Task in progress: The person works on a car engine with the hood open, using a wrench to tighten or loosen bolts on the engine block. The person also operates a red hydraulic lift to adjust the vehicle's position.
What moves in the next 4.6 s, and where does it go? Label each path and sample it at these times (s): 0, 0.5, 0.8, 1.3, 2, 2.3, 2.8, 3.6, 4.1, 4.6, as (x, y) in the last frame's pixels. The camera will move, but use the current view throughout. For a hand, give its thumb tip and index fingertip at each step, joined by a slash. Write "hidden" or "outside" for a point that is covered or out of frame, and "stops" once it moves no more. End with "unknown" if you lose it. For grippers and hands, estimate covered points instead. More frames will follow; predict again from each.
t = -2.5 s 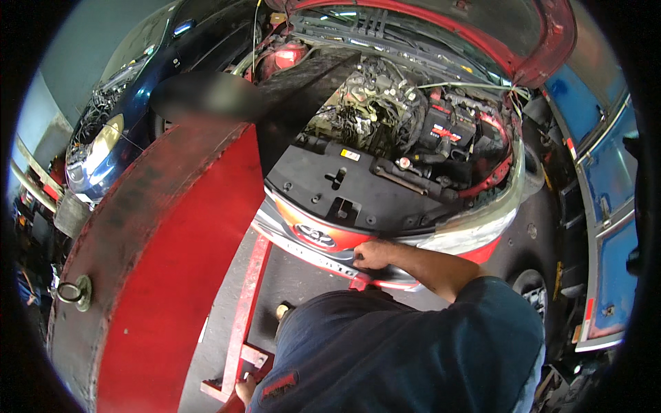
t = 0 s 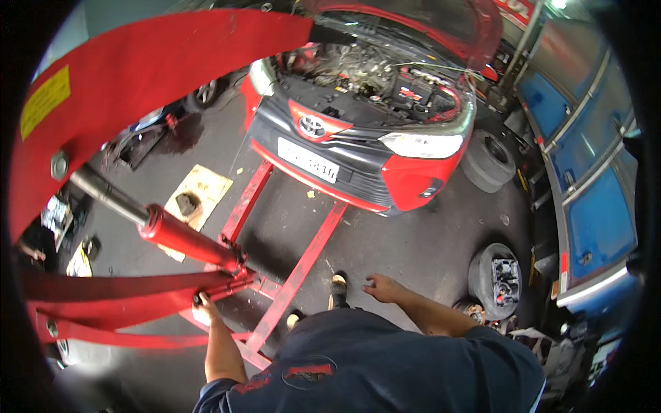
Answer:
red pump handle with black grip: (221, 290) (221, 290) (221, 290) (221, 290) (221, 290) (221, 290) (221, 290) (225, 286) (167, 312) (272, 296)
left hand: (203, 293)/(201, 297) (197, 311)/(194, 314) (206, 293)/(209, 296) (222, 340)/(211, 318) (343, 328)/(317, 306) (352, 342)/(320, 321) outside (209, 284)/(212, 289) (149, 308)/(148, 312) (299, 360)/(289, 337)
right hand: (364, 289)/(370, 282) (273, 302)/(277, 297) (299, 269)/(299, 259) unknown

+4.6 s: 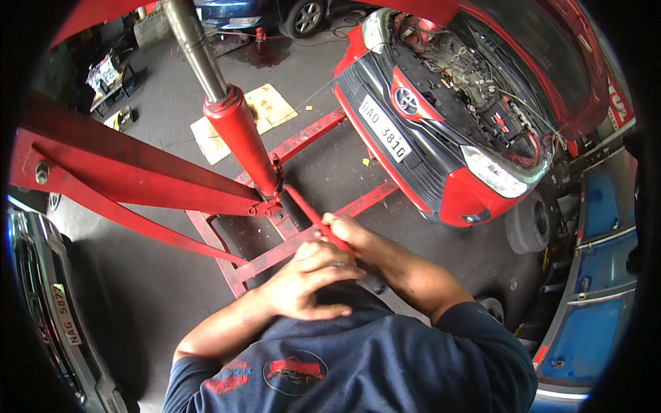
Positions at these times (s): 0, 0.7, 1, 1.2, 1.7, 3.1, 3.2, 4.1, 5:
red pump handle with black grip: (324, 229) (332, 218) (333, 220) (339, 215) (339, 221) (328, 220) stops
left hand: (351, 313)/(361, 280) (201, 339)/(219, 357) (275, 309)/(277, 306) (273, 312)/(258, 306) (328, 321)/(324, 308) (229, 309)/(232, 310) (226, 306)/(229, 308) (228, 305)/(232, 307) (231, 302)/(235, 303)
right hand: (319, 220)/(314, 230) (321, 213)/(316, 213) (324, 215)/(321, 208) (318, 216)/(317, 211) (326, 212)/(325, 204) (320, 216)/(319, 208) (321, 215)/(319, 208) (327, 226)/(324, 214) (331, 215)/(325, 218)

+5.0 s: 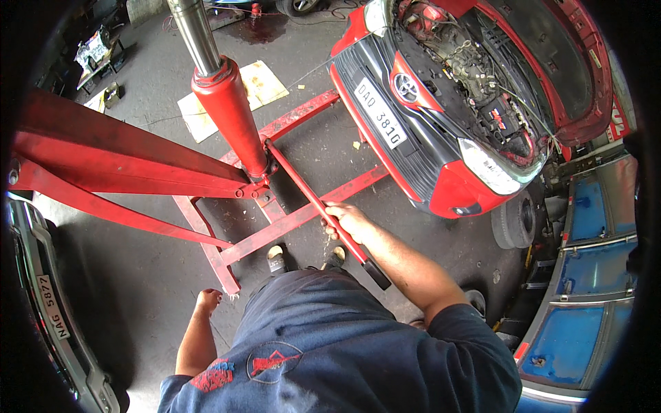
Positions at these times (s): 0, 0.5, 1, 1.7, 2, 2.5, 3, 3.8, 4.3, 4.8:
red pump handle with black grip: (325, 214) (319, 176) (324, 216) (326, 207) (359, 228) (221, 232) (188, 203) (208, 194) stops
left hand: (216, 294)/(221, 295) (215, 295)/(221, 297) (211, 290)/(214, 291) (222, 282)/(226, 284) (246, 249)/(244, 246) (240, 217)/(239, 212) (205, 196)/(207, 196) (218, 183)/(214, 185) (236, 167)/(240, 174) (235, 142)/(235, 148)
right hand: (327, 207)/(320, 210) (316, 164)/(312, 165) (345, 241)/(345, 238) (354, 217)/(345, 219) (389, 256)/(389, 259) (330, 208)/(321, 219) (379, 237)/(375, 239) (406, 233)/(402, 235) (440, 172)/(436, 175) (468, 143)/(465, 145)

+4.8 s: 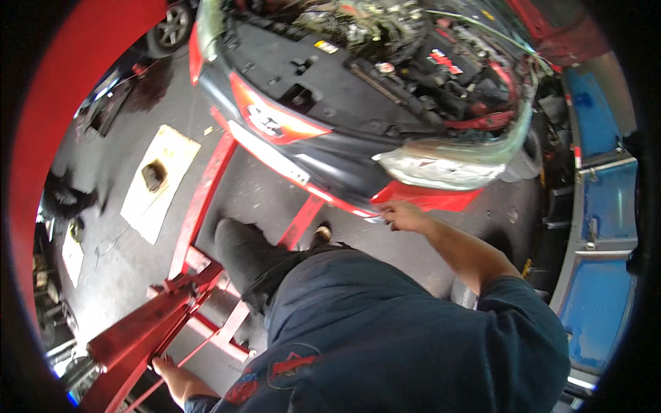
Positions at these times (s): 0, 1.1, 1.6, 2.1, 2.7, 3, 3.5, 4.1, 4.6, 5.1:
left hand: (150, 354)/(154, 352) outside outside (303, 8)/(298, 11) (300, 9)/(295, 12) stops
right hand: (381, 216)/(381, 214) (454, 1)/(455, 3) outside outside outside outside (359, 73)/(357, 73) stops

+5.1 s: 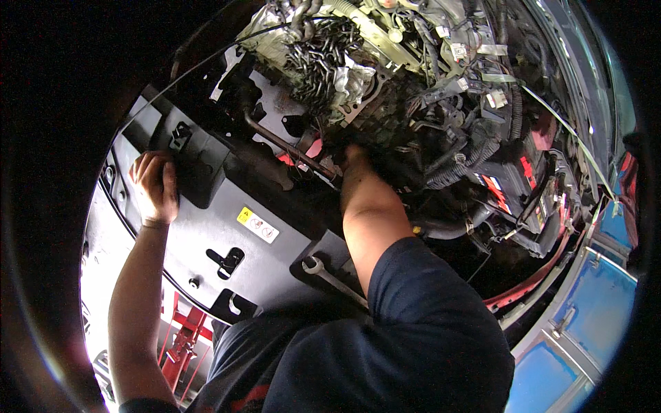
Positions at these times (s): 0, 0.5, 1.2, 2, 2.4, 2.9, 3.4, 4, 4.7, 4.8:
left hand: (167, 162)/(168, 158) (171, 159)/(171, 157) (169, 157)/(169, 155) (207, 96)/(196, 101) (175, 86)/(169, 83) (172, 89)/(173, 85) (175, 85)/(174, 83) (175, 88)/(175, 87) stops

